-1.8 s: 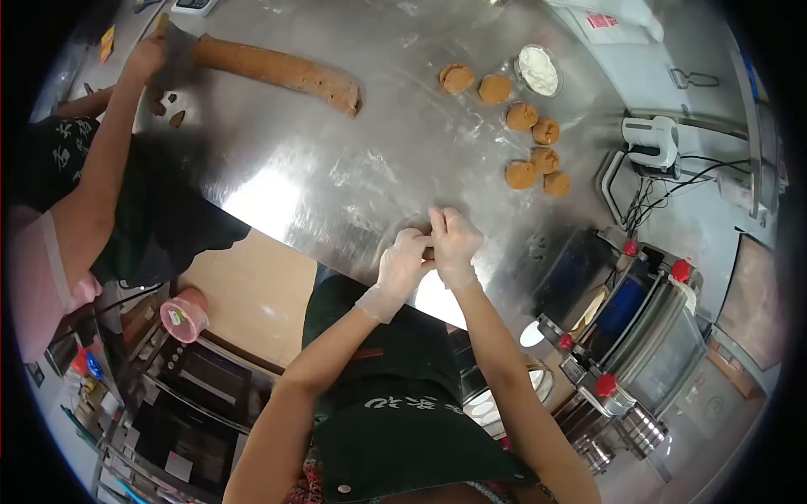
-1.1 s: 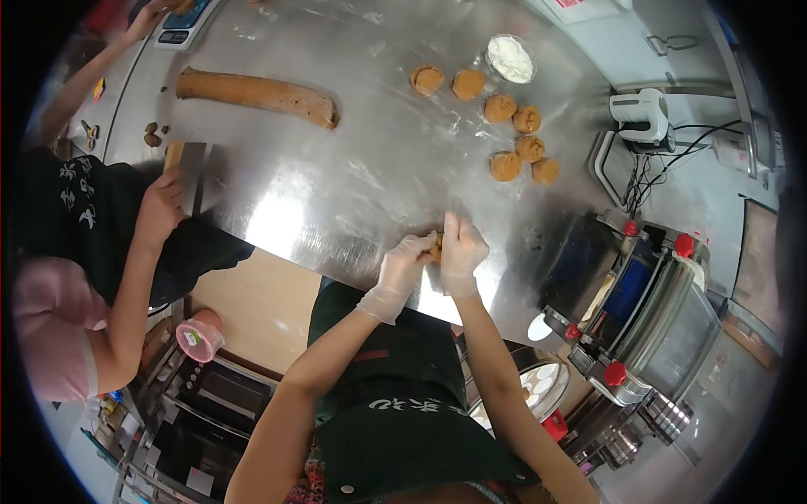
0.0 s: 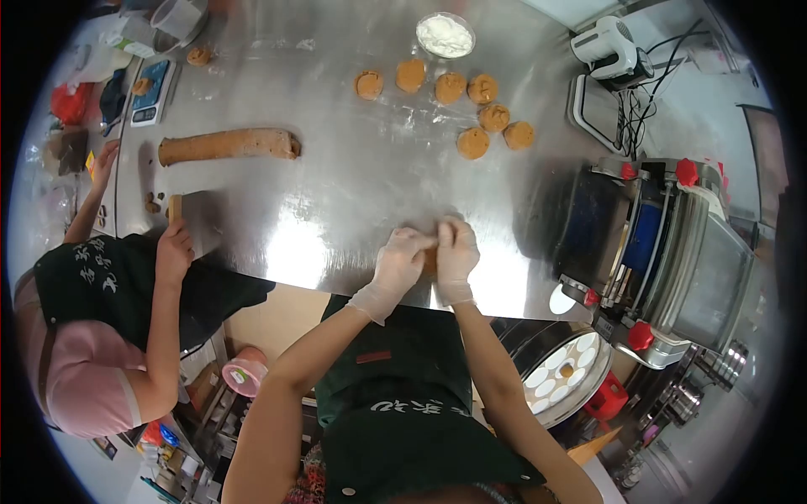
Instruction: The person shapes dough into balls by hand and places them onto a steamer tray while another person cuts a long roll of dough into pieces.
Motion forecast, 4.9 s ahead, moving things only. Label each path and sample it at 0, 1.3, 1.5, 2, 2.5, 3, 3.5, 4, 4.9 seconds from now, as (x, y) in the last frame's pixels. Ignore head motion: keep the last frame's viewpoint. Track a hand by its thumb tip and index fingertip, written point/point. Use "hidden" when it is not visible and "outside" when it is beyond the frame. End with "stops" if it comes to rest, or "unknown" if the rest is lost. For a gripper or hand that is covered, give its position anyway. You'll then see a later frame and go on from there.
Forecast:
brown dough ball: (430, 258) (424, 256) (424, 266) (414, 266) (414, 266) (411, 261) (401, 256) (421, 252) (446, 244)
left hand: (423, 253)/(434, 232) (412, 270)/(426, 259) (404, 271)/(423, 255) (360, 209)/(363, 194) (391, 252)/(381, 234) (423, 277)/(414, 254) (418, 263)/(411, 246) (429, 259)/(429, 242) (442, 257)/(446, 231)
right hand: (445, 224)/(450, 219) (444, 240)/(446, 233) (452, 254)/(453, 246) (356, 327)/(359, 318) (447, 265)/(443, 258) (430, 232)/(433, 228) (388, 224)/(402, 230) (419, 214)/(426, 226) (463, 217)/(464, 222)

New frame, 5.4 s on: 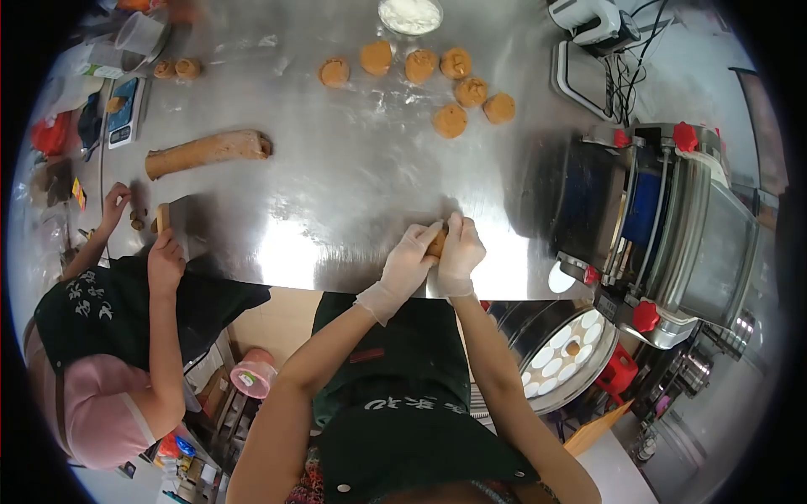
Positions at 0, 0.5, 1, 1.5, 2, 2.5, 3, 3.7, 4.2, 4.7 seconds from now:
brown dough ball: (436, 243) (420, 214) (421, 241) (421, 257) (424, 254) (430, 292) (448, 297) (463, 304) (473, 301) (487, 311)
left hand: (433, 260)/(440, 227) (416, 226)/(425, 191) (416, 256)/(430, 223) (421, 279)/(428, 234) (431, 249)/(431, 230) (477, 289)/(436, 204) (449, 258)/(462, 217) (482, 315)/(479, 201) (470, 259)/(491, 209) (492, 286)/(519, 211)
right hand: (457, 216)/(453, 225) (436, 181)/(437, 191) (438, 205)/(438, 215) (440, 236)/(444, 232) (451, 254)/(443, 238) (481, 253)/(405, 220) (502, 240)/(422, 206) (489, 230)/(415, 198) (490, 225)/(431, 194) (504, 209)/(425, 203)

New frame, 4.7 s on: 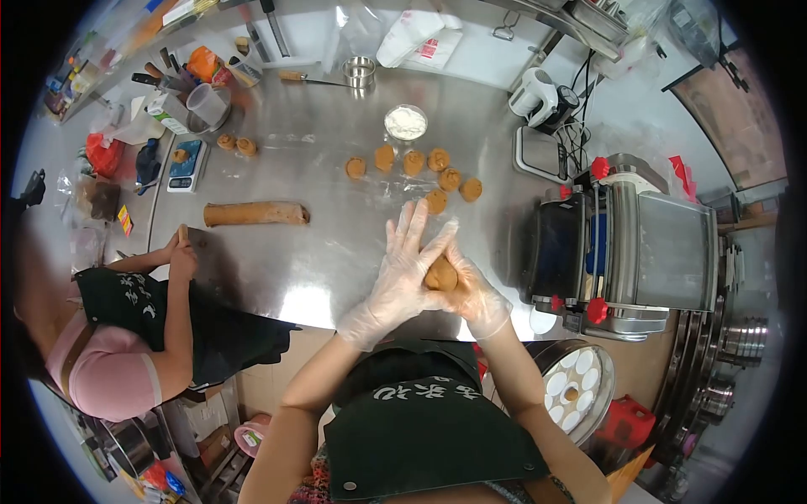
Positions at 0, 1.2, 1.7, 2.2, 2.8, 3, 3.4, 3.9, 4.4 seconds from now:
brown dough ball: (440, 275) (474, 293) (437, 304) (389, 307) (401, 287) (403, 283) (407, 279) (404, 278) hidden
left hand: (448, 273)/(451, 222) (475, 277)/(462, 244) (450, 310)/(446, 257) (400, 311)/(402, 271) (377, 282)/(367, 257) (384, 279)/(390, 259) (415, 275)/(409, 261) (402, 293)/(397, 266) (409, 279)/(405, 257)
right hand: (451, 230)/(410, 236) (484, 263)/(456, 247) (444, 264)/(413, 260) (409, 288)/(387, 279) (394, 285)/(417, 261) (422, 274)/(426, 271) (419, 287)/(425, 270) (423, 275)/(431, 259) (408, 280)/(417, 261)

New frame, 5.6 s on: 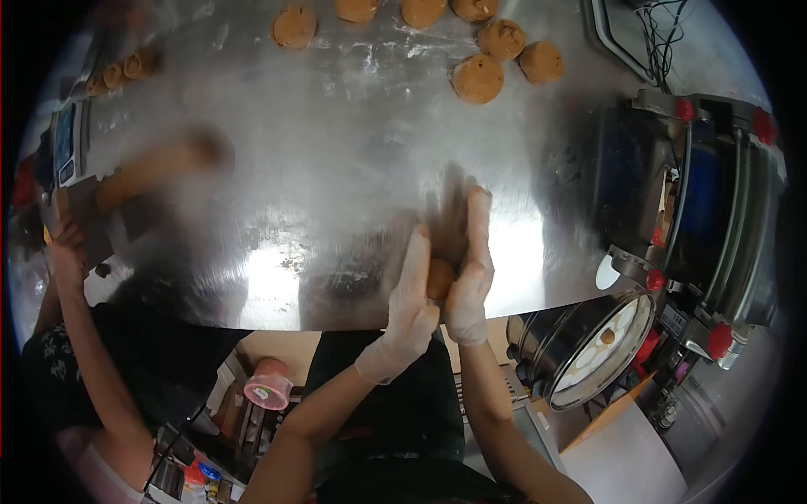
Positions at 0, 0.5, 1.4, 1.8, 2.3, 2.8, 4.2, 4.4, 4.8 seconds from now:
brown dough ball: (438, 278) (439, 279) (441, 280) (443, 279) (445, 271) (619, 354) (600, 331) stops
brown dough piece: (478, 78) (478, 78) (478, 78) (478, 78) (478, 78) (478, 78) (478, 78) (480, 96) (442, 249)
left hand: (435, 293)/(417, 227) (441, 263)/(430, 189) (443, 298)/(427, 236) (431, 274)/(424, 227) (415, 241)/(425, 215) (420, 231)/(439, 208) (481, 108)/(473, 32) (484, 124)/(487, 73) (453, 265)/(433, 217)
right hand: (482, 278)/(477, 208) (451, 286)/(456, 220) (485, 271)/(479, 215) (510, 258)/(493, 221) (432, 282)/(450, 247) (610, 351)/(628, 348) (520, 186)/(542, 157) (521, 186)/(540, 156) (496, 205)/(503, 182)

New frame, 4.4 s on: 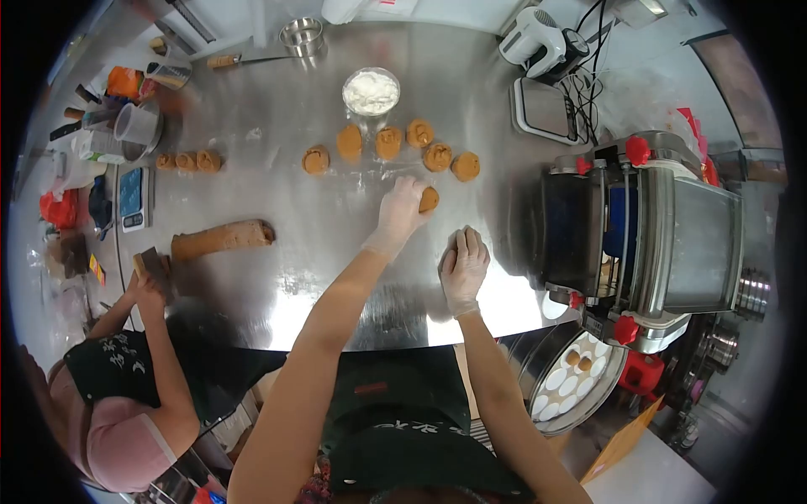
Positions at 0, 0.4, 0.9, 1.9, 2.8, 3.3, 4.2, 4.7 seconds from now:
brown dough piece: (425, 199) (409, 294) (398, 298) (412, 296) (398, 306) (389, 301) (400, 288) (404, 293)
left hand: (429, 216)/(427, 185) (418, 304)/(401, 274) (372, 314)/(361, 295) (400, 297)/(410, 284) (413, 305)/(400, 287) (400, 298)/(389, 280) (402, 301)/(399, 294) (407, 313)/(411, 301)
right hand: (455, 251)/(462, 231) (439, 264)/(443, 250) (398, 260)/(401, 251) (416, 261)/(416, 267) (404, 272)/(408, 272) (379, 270)/(394, 278) (399, 257)/(410, 267) (403, 264)/(410, 267)

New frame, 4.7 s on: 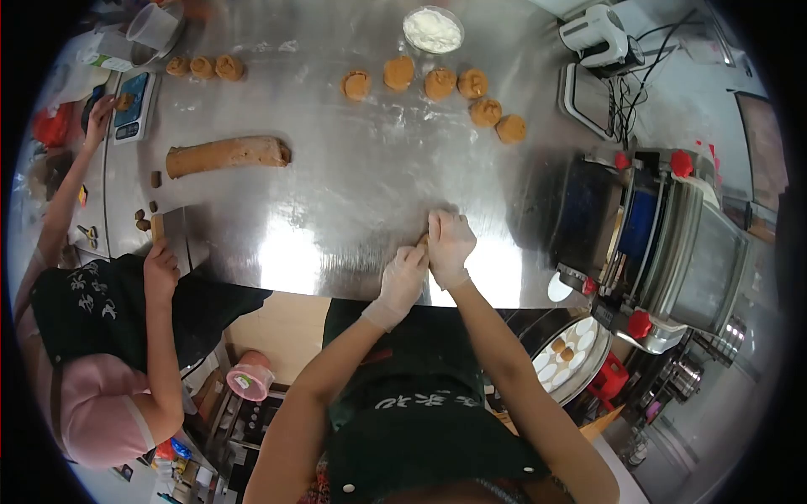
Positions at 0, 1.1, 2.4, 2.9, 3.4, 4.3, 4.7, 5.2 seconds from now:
brown dough piece: (424, 244) (434, 260) (415, 246) (420, 253) (432, 242) (437, 252) (441, 263) (439, 269)
left hand: (422, 267)/(430, 255) (421, 264)/(433, 254) (422, 258)/(417, 240) (421, 256)/(426, 242) (434, 258)/(434, 236) (427, 271)/(436, 258) (432, 274)/(439, 264) (428, 267)/(444, 261)
right hand: (431, 212)/(436, 218) (458, 231)/(457, 228) (401, 211)/(413, 222) (417, 209)/(428, 224) (444, 209)/(446, 222) (448, 229)/(449, 230) (458, 238)/(461, 234) (463, 253)/(454, 248)

